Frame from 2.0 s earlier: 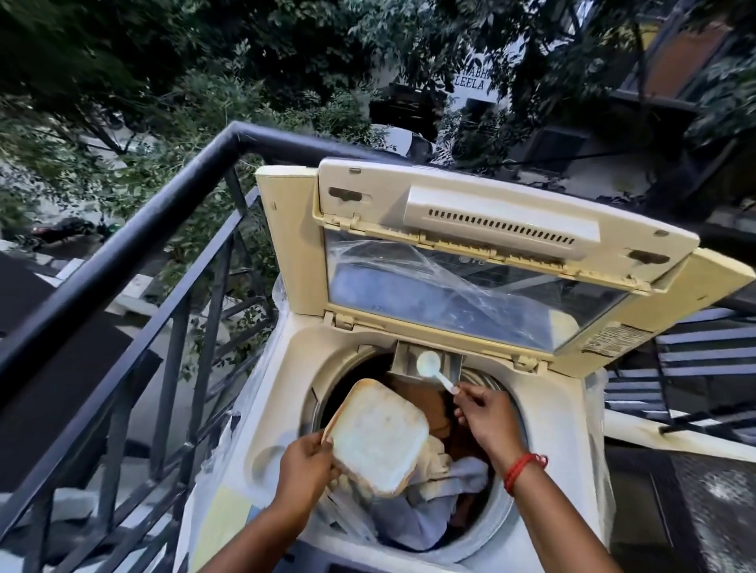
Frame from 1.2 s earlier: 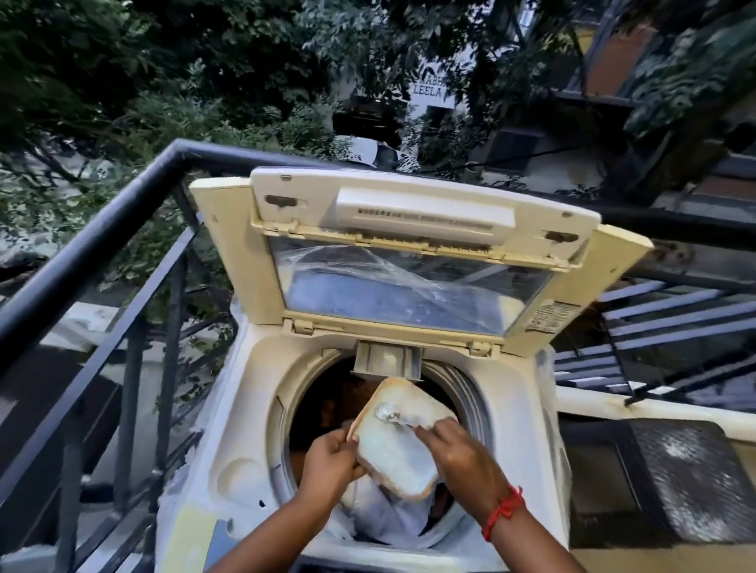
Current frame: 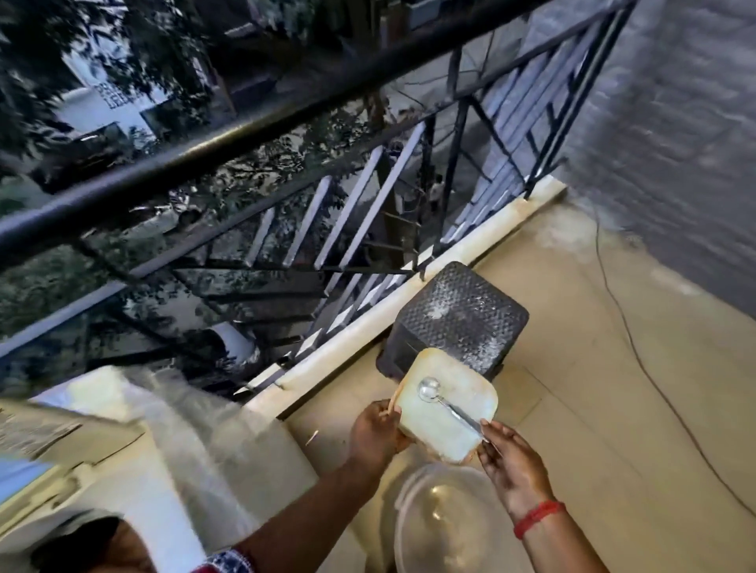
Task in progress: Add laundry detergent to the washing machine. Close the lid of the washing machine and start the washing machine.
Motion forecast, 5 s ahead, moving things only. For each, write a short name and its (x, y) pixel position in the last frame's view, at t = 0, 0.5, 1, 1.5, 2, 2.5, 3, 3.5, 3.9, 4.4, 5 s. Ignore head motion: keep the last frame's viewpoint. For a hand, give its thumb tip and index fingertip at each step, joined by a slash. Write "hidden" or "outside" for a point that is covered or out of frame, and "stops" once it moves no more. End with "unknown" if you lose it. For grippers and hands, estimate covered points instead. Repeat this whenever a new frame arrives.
square detergent container: (444, 404) (463, 351) (466, 337) stops
metal spoon: (449, 406) (466, 354) (472, 339) stops
folding washing machine lid: (47, 467) (47, 467) (47, 467) (47, 467) (47, 467) (47, 467) (47, 467) (47, 467) (47, 467) outside outside
left hand: (399, 409)/(402, 411) (434, 355)/(430, 358) (443, 340)/(429, 336) (384, 388)/(360, 358) outside/(43, 522) outside outside outside outside unknown
right hand: (476, 430)/(484, 423) (479, 366)/(490, 365) (501, 345)/(486, 357) (414, 355)/(407, 359) outside/(15, 547) outside outside outside outside outside unknown

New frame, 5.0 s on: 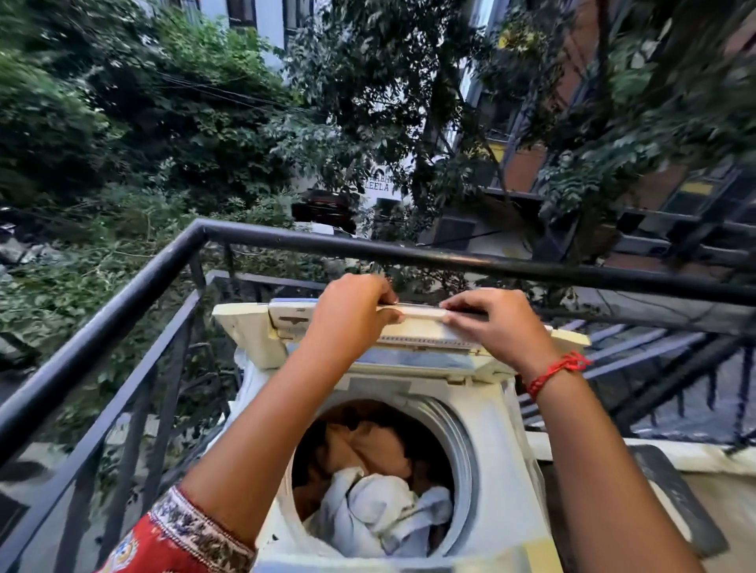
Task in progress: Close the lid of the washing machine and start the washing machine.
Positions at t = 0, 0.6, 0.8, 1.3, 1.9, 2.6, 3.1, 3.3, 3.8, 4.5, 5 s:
folding washing machine lid: (396, 337) (401, 401) (401, 420) (388, 442) (383, 446) stops
left hand: (403, 309)/(392, 297) (392, 440)/(392, 408) (381, 486)/(387, 460) (368, 559)/(367, 553) (364, 550)/(366, 533) (377, 561)/(363, 544) stops
right hand: (445, 317)/(443, 308) (442, 441)/(425, 416) (439, 489)/(418, 461) (418, 554)/(405, 538) (418, 556)/(410, 545) outside/(450, 515) outside/(457, 514) outside/(456, 510) outside/(456, 522) outside outside

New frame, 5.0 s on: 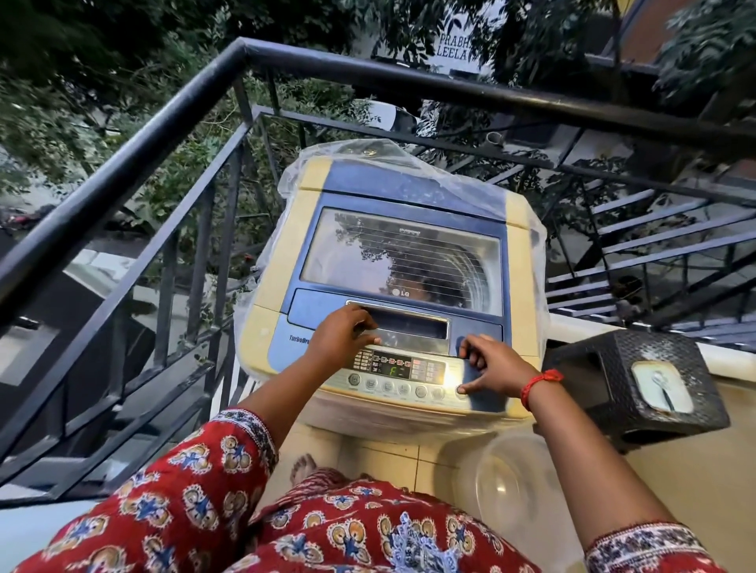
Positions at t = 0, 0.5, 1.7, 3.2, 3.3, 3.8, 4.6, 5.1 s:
left hand: (380, 338)/(373, 326) (380, 337)/(373, 324) (379, 305)/(393, 336) (377, 315)/(390, 336) stops
right hand: (457, 395)/(464, 362) (457, 394)/(460, 363) (420, 322)/(400, 340) (417, 322)/(397, 338) stops

